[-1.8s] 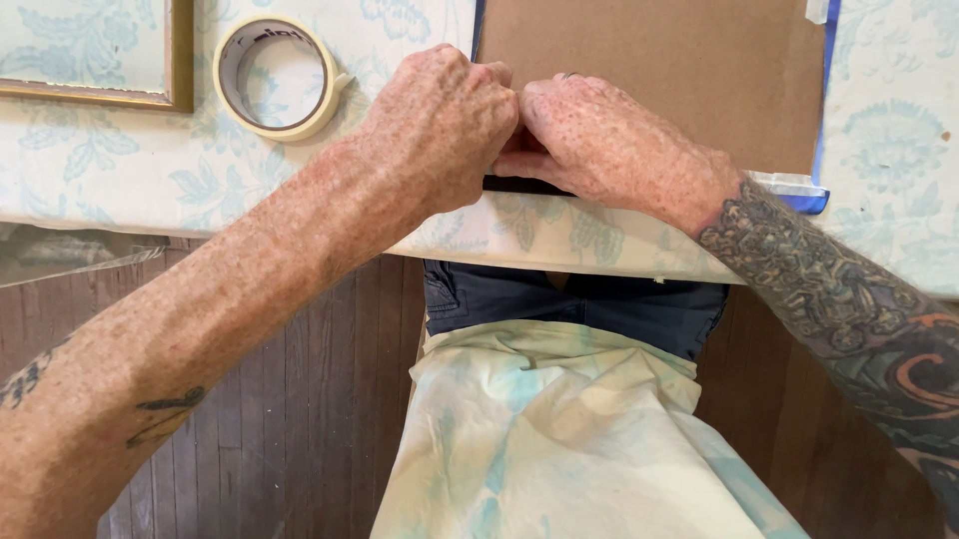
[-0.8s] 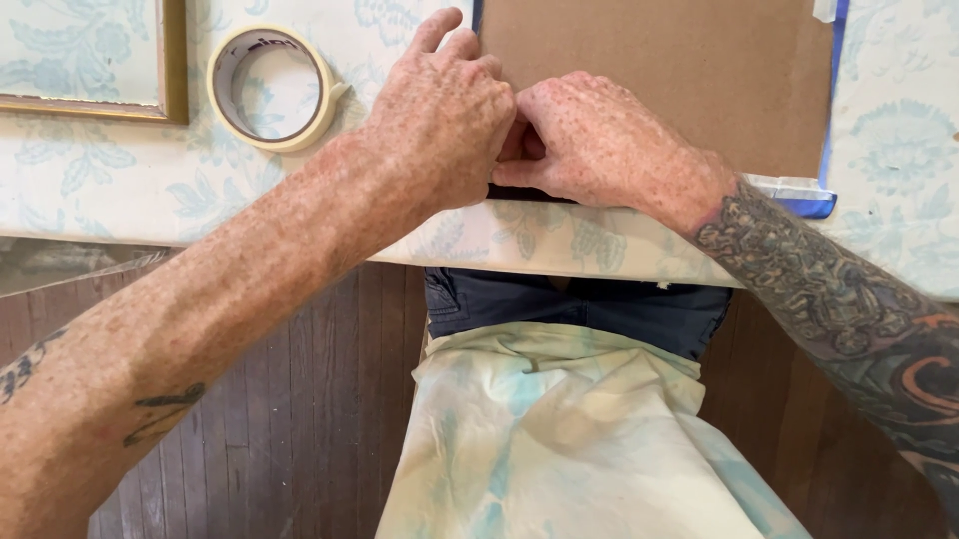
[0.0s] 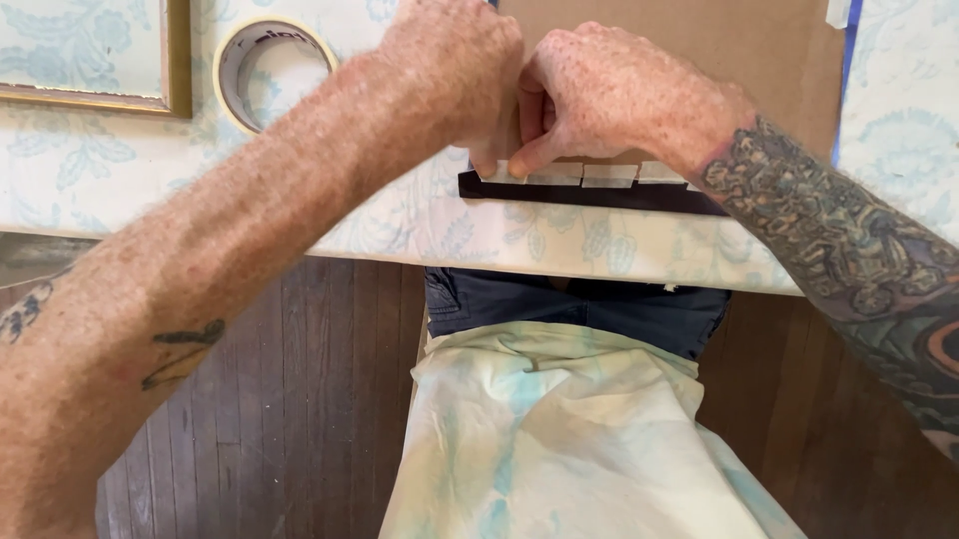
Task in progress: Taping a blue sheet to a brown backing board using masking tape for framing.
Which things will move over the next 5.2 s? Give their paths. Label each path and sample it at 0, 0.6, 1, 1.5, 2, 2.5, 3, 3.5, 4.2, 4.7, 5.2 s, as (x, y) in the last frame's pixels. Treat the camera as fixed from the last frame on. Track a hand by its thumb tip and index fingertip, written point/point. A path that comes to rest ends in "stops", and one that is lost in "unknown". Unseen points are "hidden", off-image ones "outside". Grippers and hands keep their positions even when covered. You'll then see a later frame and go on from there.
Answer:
left hand: (481, 185)/(473, 118) (492, 186)/(482, 61) (493, 188)/(478, 70) (489, 187)/(468, 83) (488, 186)/(464, 88) (483, 181)/(456, 116) (422, 171)/(418, 157) (437, 154)/(437, 137) (423, 156)/(421, 135) (417, 157)/(436, 127) (492, 132)/(459, 38)
right hand: (521, 174)/(541, 149) (517, 165)/(537, 170) (516, 160)/(534, 165) (511, 172)/(528, 170) (516, 175)/(539, 173) (536, 160)/(570, 176) (458, 151)/(467, 156) (483, 142)/(463, 147) (476, 139)/(439, 134) (479, 138)/(473, 146) (872, 123)/(890, 69)

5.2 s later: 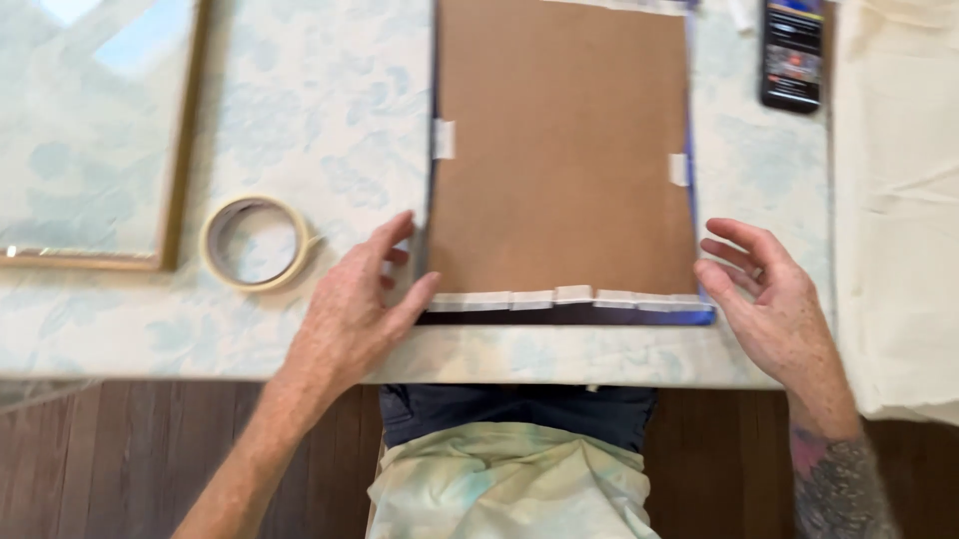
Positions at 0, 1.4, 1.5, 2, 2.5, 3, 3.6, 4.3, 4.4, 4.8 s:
brown backing board wrapped in blue sheet: (562, 156) (613, 69) outside (631, 181) (586, 281) (589, 280) (595, 259) (625, 157) (739, 65) (694, 127)
left hand: (433, 282)/(407, 214) (436, 97)/outside outside (511, 73)/(500, 39) (451, 181)/(475, 217) (465, 170)/(496, 197) (464, 131)/(496, 145) (465, 52)/(466, 44) outside outside
right hand: (705, 266)/(710, 229) (956, 95)/outside outside (953, 120)/(897, 84) (820, 227)/(774, 229) (802, 218)/(766, 238) (806, 169)/(751, 177) (816, 182)/(816, 144) outside (803, 294)/(798, 247)

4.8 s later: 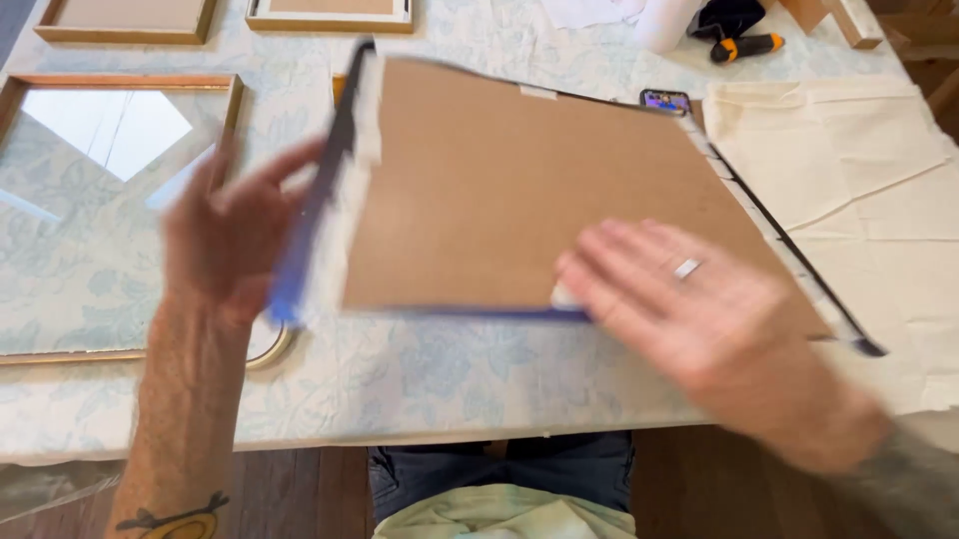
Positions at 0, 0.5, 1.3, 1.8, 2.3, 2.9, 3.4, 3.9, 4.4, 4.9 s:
brown backing board wrapped in blue sheet: (539, 202) (495, 274) (489, 279) stops
roll of masking tape: (267, 341) (267, 341) (267, 341) (255, 337) (272, 391) (263, 396) (278, 387) (282, 399) (286, 411) (244, 368)
left hand: (227, 135)/(339, 140) (340, 288)/(338, 269) (327, 305)/(295, 253) (285, 374)/(276, 336) (306, 429)/(291, 380) (303, 416)/(293, 365) (319, 393)/(329, 380) (322, 379)/(336, 375) (316, 383)/(330, 374) (289, 364)/(288, 342)
right hand: (605, 305)/(574, 271) (503, 355)/(484, 345) (620, 344)/(613, 313) (543, 353)/(530, 331) (299, 404)/(294, 369) (332, 366)/(335, 368) (331, 393)/(346, 325) (335, 383)/(334, 366) (320, 380)/(317, 371) (347, 463)/(337, 454)

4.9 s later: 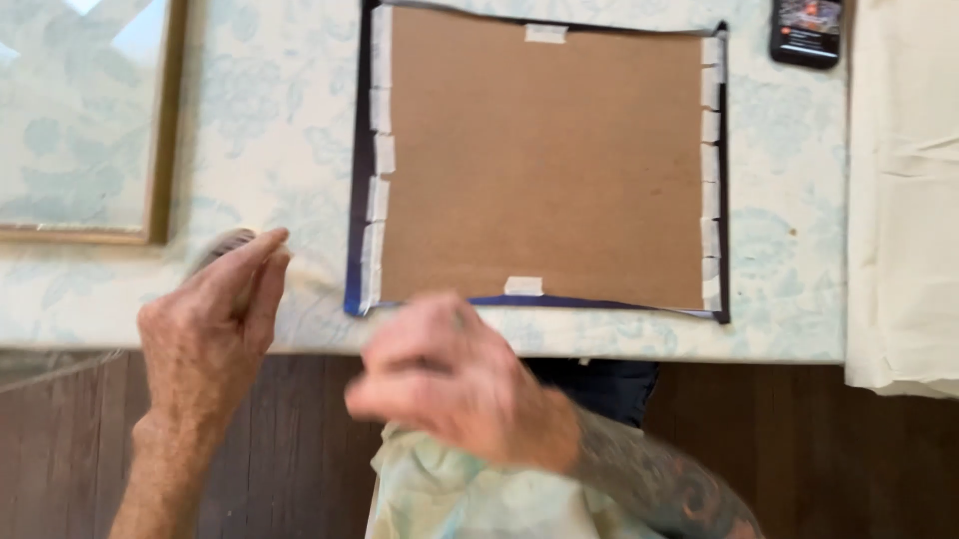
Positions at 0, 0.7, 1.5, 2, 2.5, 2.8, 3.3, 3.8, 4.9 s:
short piece of masking tape: hidden (596, 316) (564, 294) (557, 293) stops
left hand: (284, 261)/(281, 233) (530, 333)/(529, 287) (558, 286)/(564, 264) (554, 285)/(565, 256) (551, 282)/(559, 256) (547, 279)/(562, 256) (552, 282)/(560, 256) (557, 284)/(561, 258) (542, 291)/(556, 274)
right hand: (370, 409)/(356, 396) (610, 322)/(611, 310) (568, 292)/(577, 283) (565, 289)/(571, 283) (562, 293)/(569, 283) stops

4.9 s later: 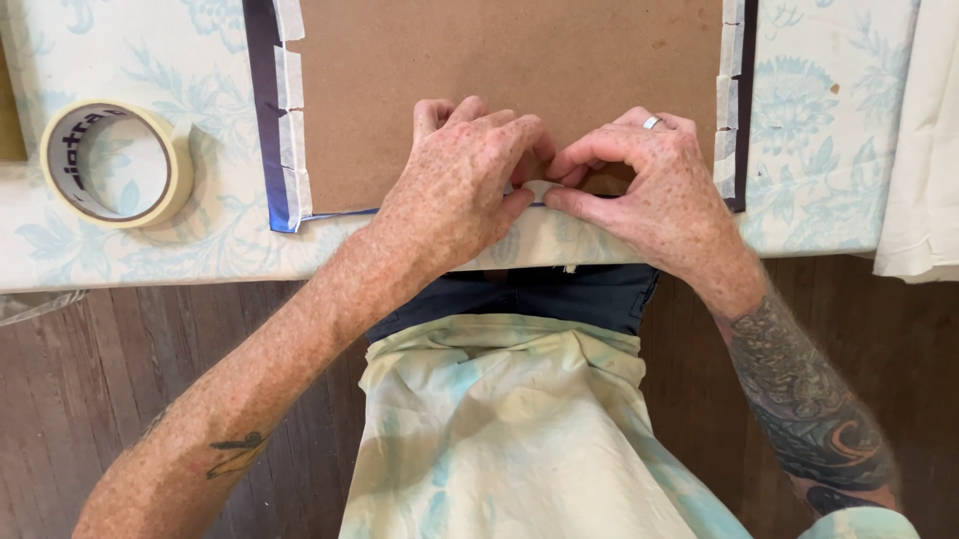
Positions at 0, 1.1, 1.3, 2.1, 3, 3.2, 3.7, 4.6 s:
left hand: (521, 194)/(537, 170) (525, 195)/(528, 183) (529, 198)/(544, 195) (529, 175)/(522, 176) (539, 171)/(527, 163) (531, 174)/(520, 173) (507, 182)/(512, 174) (535, 183)/(528, 184)
right hand: (542, 199)/(555, 182) (562, 202)/(564, 191) (563, 205)/(564, 194) (542, 205)/(559, 186) (537, 198)/(568, 178) (540, 197)/(573, 174) (547, 203)/(573, 185) (548, 200)/(569, 185)

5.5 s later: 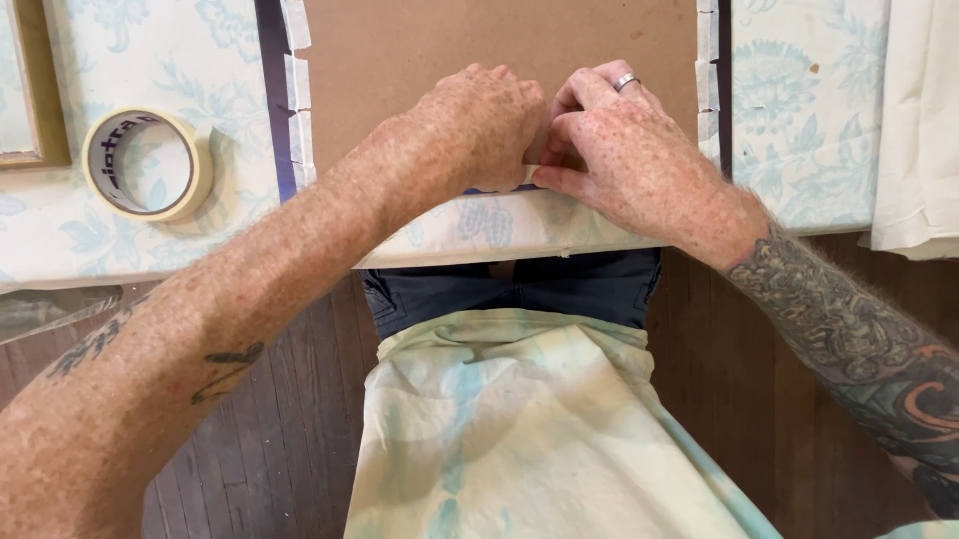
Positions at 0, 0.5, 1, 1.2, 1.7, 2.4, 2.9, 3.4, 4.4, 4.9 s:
short piece of masking tape: (529, 175) (529, 176) (526, 170) (530, 170) hidden hidden hidden (525, 168) (542, 149) (542, 149)
left hand: (518, 160)/(511, 159) (520, 189)/(518, 126) (514, 164)/(520, 177) (529, 165)/(512, 156) (525, 162)/(532, 148) (531, 170)/(534, 138) (551, 176)/(544, 116) (515, 182)/(526, 127) (514, 165)/(531, 127) (545, 250)/(529, 147)
right hand: (533, 180)/(558, 172) (536, 182)/(560, 174) (533, 178)/(560, 159) (533, 176)/(553, 163) (530, 169)/(545, 146) (529, 165)/(549, 161) (528, 168)/(565, 138) (521, 178)/(563, 176) (593, 164)/(582, 130) (566, 210)/(545, 133)

